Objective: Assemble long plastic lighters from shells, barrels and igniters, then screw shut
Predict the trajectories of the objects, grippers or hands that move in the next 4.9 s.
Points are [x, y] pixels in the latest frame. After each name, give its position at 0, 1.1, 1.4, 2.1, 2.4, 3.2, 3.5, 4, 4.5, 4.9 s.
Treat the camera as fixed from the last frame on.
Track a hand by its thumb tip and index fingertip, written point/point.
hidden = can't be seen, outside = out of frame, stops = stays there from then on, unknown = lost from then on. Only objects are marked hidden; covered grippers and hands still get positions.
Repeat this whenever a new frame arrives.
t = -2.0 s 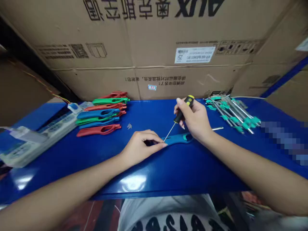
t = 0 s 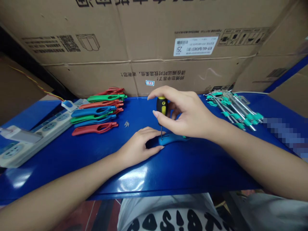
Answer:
black and yellow screwdriver: [162, 111] [164, 114] [162, 113] [163, 115] [164, 114] [161, 114] [163, 117] [159, 118] [164, 117] [161, 120]
left hand: [164, 147]/[168, 136] [164, 147]/[163, 142] stops
right hand: [159, 114]/[149, 102] [153, 123]/[152, 106] [156, 115]/[150, 103] [161, 109]/[146, 102] [163, 109]/[150, 101] [163, 106]/[145, 105] [160, 109]/[151, 104] [160, 109]/[142, 109] [162, 112]/[144, 109] [160, 116]/[139, 107]

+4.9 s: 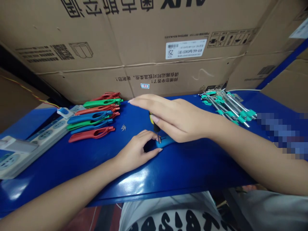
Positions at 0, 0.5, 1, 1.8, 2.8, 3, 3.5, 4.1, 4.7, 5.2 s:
black and yellow screwdriver: [154, 123] [157, 120] [160, 120] [158, 124] [158, 121] [156, 119] [156, 124] [153, 121] [151, 124] [155, 126]
blue long lighter: [168, 141] [172, 139] [173, 139] [171, 140] [173, 138] [171, 138] [168, 141] [170, 140] [162, 144] [169, 140]
left hand: [160, 149]/[160, 143] [160, 149]/[160, 143] [160, 148]/[159, 142] [160, 148]/[158, 141] [161, 148]/[161, 143] [161, 148]/[161, 142] [162, 148]/[162, 141] [163, 147]/[165, 138] stops
right hand: [152, 118]/[132, 110] [154, 123]/[138, 115] [154, 130]/[152, 123] [154, 127]/[146, 124] [147, 119]/[151, 113] [157, 115]/[139, 106] [154, 120]/[137, 113] [156, 116]/[134, 113] [135, 129]/[139, 115] [149, 120]/[144, 116]

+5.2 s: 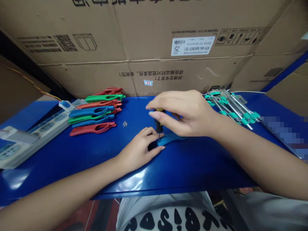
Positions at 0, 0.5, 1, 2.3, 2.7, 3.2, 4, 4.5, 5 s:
black and yellow screwdriver: [159, 123] [157, 123] [155, 119] [160, 122] [161, 123] [157, 123] [140, 190] [163, 156] [157, 155]
blue long lighter: [170, 138] [172, 137] [171, 138] [173, 136] [172, 136] [167, 140] [176, 134] [172, 129] [172, 128]
left hand: [164, 146]/[167, 136] [164, 146]/[166, 136] [164, 146]/[167, 136] [164, 146]/[167, 136] [164, 146]/[166, 137] [164, 146]/[167, 138] [163, 147]/[167, 138] [158, 140]/[162, 130] [156, 138]/[162, 126]
right hand: [153, 116]/[147, 112] [153, 123]/[151, 119] [157, 111]/[143, 108] [165, 115]/[146, 116] [159, 120]/[158, 119] [143, 117]/[149, 109] [152, 197]/[142, 183] [178, 148]/[170, 149] [161, 159]/[160, 152]

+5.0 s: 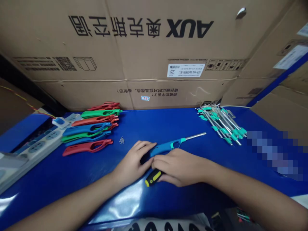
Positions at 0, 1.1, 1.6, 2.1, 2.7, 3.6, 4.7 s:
black and yellow screwdriver: [155, 176] [156, 132] [156, 133] [144, 142] [155, 139] [152, 140] [148, 146]
blue long lighter: [168, 146] [161, 150] [161, 151] [163, 149] [165, 150] [162, 152] [158, 154]
left hand: [153, 157]/[159, 145] [155, 159]/[157, 149] [155, 158]/[157, 149] [155, 158]/[159, 148] [156, 158]/[158, 149] [157, 159]/[159, 151] [158, 160]/[159, 152]
right hand: [159, 181]/[157, 172] [151, 137]/[150, 121] [151, 138]/[150, 122] [148, 138]/[131, 138] [149, 141]/[155, 135] [148, 138]/[141, 134] [146, 147]/[134, 148]

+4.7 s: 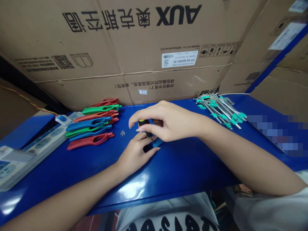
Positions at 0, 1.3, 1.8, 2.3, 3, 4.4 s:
black and yellow screwdriver: [145, 127] [199, 103] [193, 110] hidden hidden [197, 111]
blue long lighter: [158, 142] [151, 108] [153, 104] stops
green lighter shell half: hidden hidden hidden hidden [114, 97] [164, 128]
green lighter shell half: hidden hidden hidden hidden [114, 99] [164, 131]
left hand: [158, 147]/[159, 140] [140, 115]/[140, 112] [143, 106]/[142, 103] [120, 107]/[116, 104] [121, 102]/[116, 99] [153, 140]/[156, 131]
right hand: [143, 128]/[132, 130] [196, 104]/[194, 101] [192, 112]/[190, 106] [192, 111]/[191, 107] [181, 114]/[178, 106] [180, 124]/[177, 123]

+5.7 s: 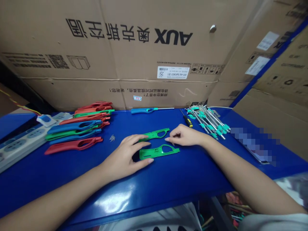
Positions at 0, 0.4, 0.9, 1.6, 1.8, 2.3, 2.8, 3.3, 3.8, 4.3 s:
green lighter shell half: [155, 134] [145, 137] stops
green lighter shell half: [159, 151] [159, 151] [154, 146] [146, 148] [149, 149] [147, 149] [148, 149] [148, 147] stops
black igniter with wire: hidden hidden [204, 109] [159, 140] [156, 142] [148, 144] [149, 146] [148, 149] stops
left hand: [151, 160]/[152, 145] [146, 157]/[151, 148] [144, 152]/[146, 147] [148, 150]/[149, 139] [147, 148]/[151, 148] [147, 147]/[147, 142] [146, 149]/[147, 145] [148, 153]/[149, 150] [147, 153]/[152, 149] [146, 154]/[152, 151]
right hand: [166, 140]/[176, 145] [202, 116]/[205, 112] [202, 114]/[204, 113] [156, 143]/[157, 141] [156, 146]/[154, 143] [156, 147]/[151, 145] [156, 149]/[151, 148] stops

